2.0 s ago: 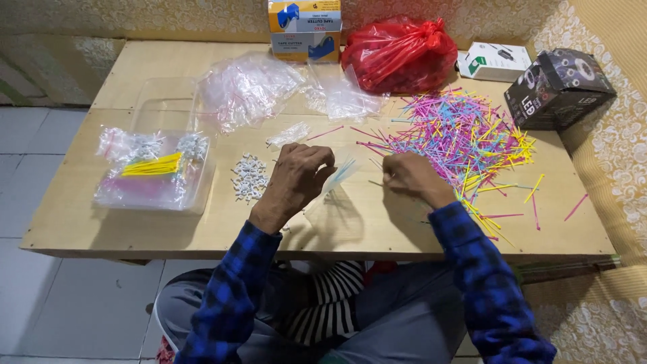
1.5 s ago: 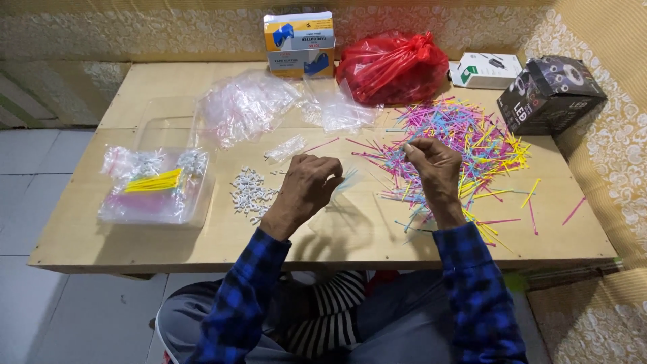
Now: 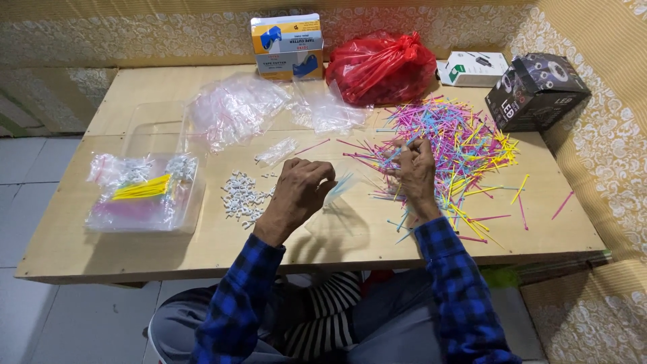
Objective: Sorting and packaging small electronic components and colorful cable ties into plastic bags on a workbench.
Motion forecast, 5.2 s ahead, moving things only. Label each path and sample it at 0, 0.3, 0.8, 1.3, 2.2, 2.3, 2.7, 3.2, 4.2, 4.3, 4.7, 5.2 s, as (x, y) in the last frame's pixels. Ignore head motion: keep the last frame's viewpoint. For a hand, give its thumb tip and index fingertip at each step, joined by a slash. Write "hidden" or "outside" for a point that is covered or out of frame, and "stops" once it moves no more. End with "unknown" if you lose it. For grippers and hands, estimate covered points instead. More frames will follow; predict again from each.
small bunch of light blue cable ties: (408, 144) (408, 143) (397, 151) (385, 159) (366, 155) (356, 162) hidden hidden hidden hidden hidden hidden
right hand: (403, 146)/(404, 147) (397, 148)/(400, 147) (399, 146)/(394, 142) (381, 159)/(378, 160) (357, 159)/(361, 151) (349, 167)/(348, 160) (364, 171)/(356, 164) (423, 202)/(412, 191) (408, 172)/(404, 167) (408, 177)/(401, 172) (396, 195)/(391, 187) (405, 161)/(409, 153)

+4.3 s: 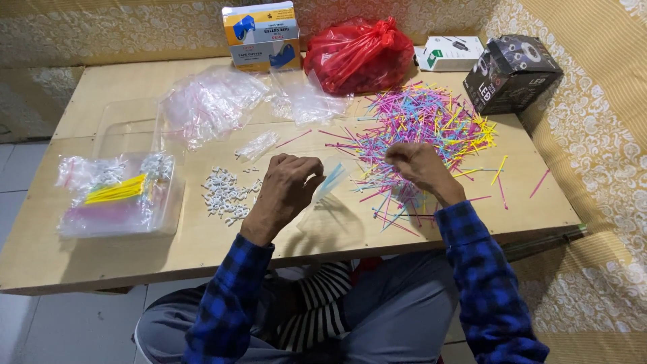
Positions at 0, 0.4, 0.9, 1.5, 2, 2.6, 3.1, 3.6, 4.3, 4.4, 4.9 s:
small bunch of light blue cable ties: hidden hidden (384, 151) (335, 160) hidden hidden hidden hidden hidden hidden hidden
right hand: (390, 163)/(383, 160) (381, 182)/(375, 175) (386, 148)/(390, 140) (338, 165)/(333, 152) (389, 196)/(378, 180) (383, 182)/(377, 177) (382, 194)/(379, 182) (387, 173)/(383, 169) (378, 198)/(378, 190) (379, 186)/(374, 178) (387, 175)/(385, 168)

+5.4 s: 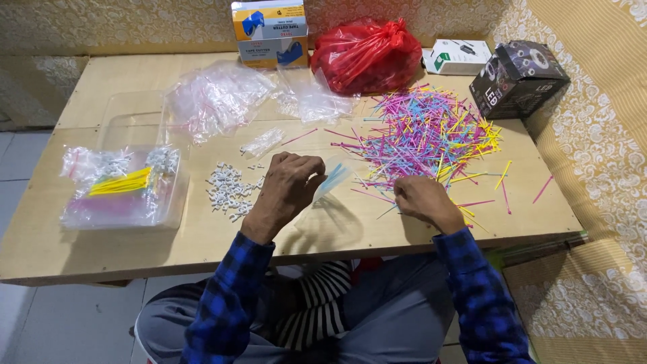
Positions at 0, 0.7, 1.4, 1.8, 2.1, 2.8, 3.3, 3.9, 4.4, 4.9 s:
small bunch of light blue cable ties: hidden hidden hidden hidden hidden hidden hidden (390, 154) (366, 145) hidden
left hand: (323, 178)/(318, 178) (325, 178)/(320, 177) (320, 179)/(315, 179) (320, 179)/(314, 178) (320, 178)/(315, 177) (321, 179)/(315, 178) (320, 176)/(315, 175) (325, 174)/(321, 173) (333, 172)/(328, 172) (335, 172)/(332, 169)
right hand: (400, 198)/(400, 196) (393, 204)/(392, 199) (382, 180)/(377, 175) (382, 182)/(377, 175) (373, 190)/(369, 179) (386, 176)/(376, 171) (377, 185)/(379, 184) (389, 159)/(390, 147) (357, 154)/(360, 144) (353, 176)/(351, 174)

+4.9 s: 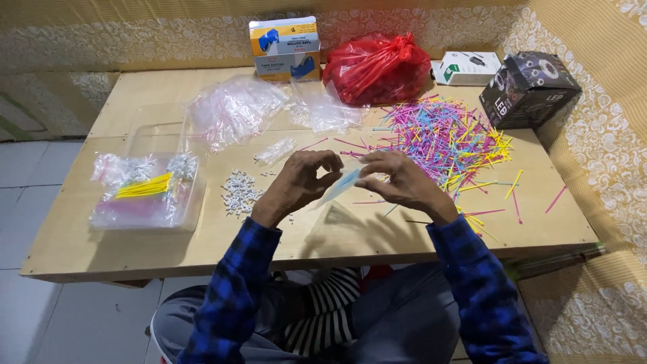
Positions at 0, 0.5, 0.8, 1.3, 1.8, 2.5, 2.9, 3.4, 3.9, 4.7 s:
clear plastic bag of light blue cable ties: (341, 186) (344, 185) (355, 188) (354, 190) (350, 189) stops
small bunch of light blue cable ties: hidden hidden hidden hidden hidden hidden hidden hidden (396, 174) (385, 155)
right hand: (359, 181)/(358, 179) (418, 179)/(409, 175) (412, 192)/(410, 185) (414, 168)/(408, 162) (415, 154)/(412, 140) (383, 167)/(381, 163) (394, 184)/(392, 180) (412, 180)/(407, 175) (401, 182)/(398, 176) (371, 166)/(377, 157)

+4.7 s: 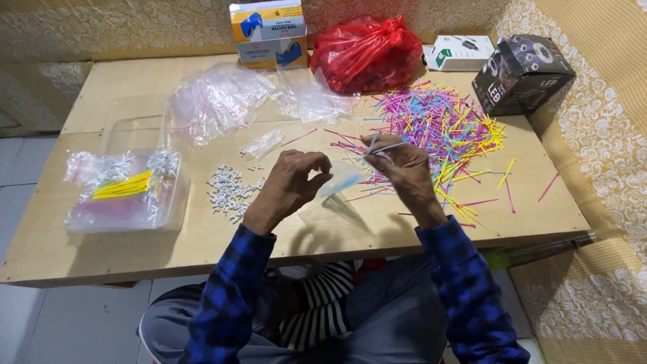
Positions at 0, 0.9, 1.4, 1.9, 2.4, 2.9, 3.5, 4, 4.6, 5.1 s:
small bunch of light blue cable ties: (376, 149) (348, 170) hidden hidden hidden hidden hidden hidden hidden hidden
right hand: (361, 160)/(367, 151) (360, 168)/(351, 166) (395, 173)/(397, 163) (409, 150)/(407, 143) (422, 168)/(419, 157) (374, 172)/(377, 171) (389, 174)/(381, 155) (381, 175)/(374, 165) (380, 162)/(375, 155) (374, 196)/(363, 195)

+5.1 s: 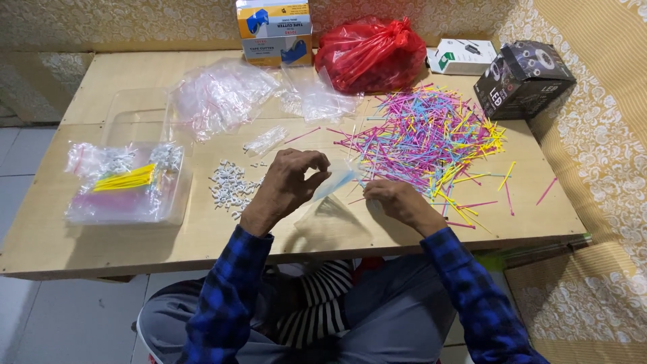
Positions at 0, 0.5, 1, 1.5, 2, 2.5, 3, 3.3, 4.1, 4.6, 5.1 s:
clear plastic bag of light blue cable ties: (336, 183) (335, 183) (329, 183) (334, 185) (335, 181) (329, 181) (323, 182) (328, 182) stops
small bunch of light blue cable ties: hidden hidden (365, 169) (386, 153) (355, 158) hidden hidden hidden hidden hidden hidden
right hand: (376, 196)/(365, 195) (368, 190)/(373, 182) (370, 185)/(371, 177) (388, 155)/(389, 149) (351, 162)/(353, 155) (368, 164)/(363, 147) (373, 162)/(367, 164) (395, 182)/(388, 170) (380, 177)/(382, 171) (395, 164)/(392, 158) (402, 152)/(405, 135)

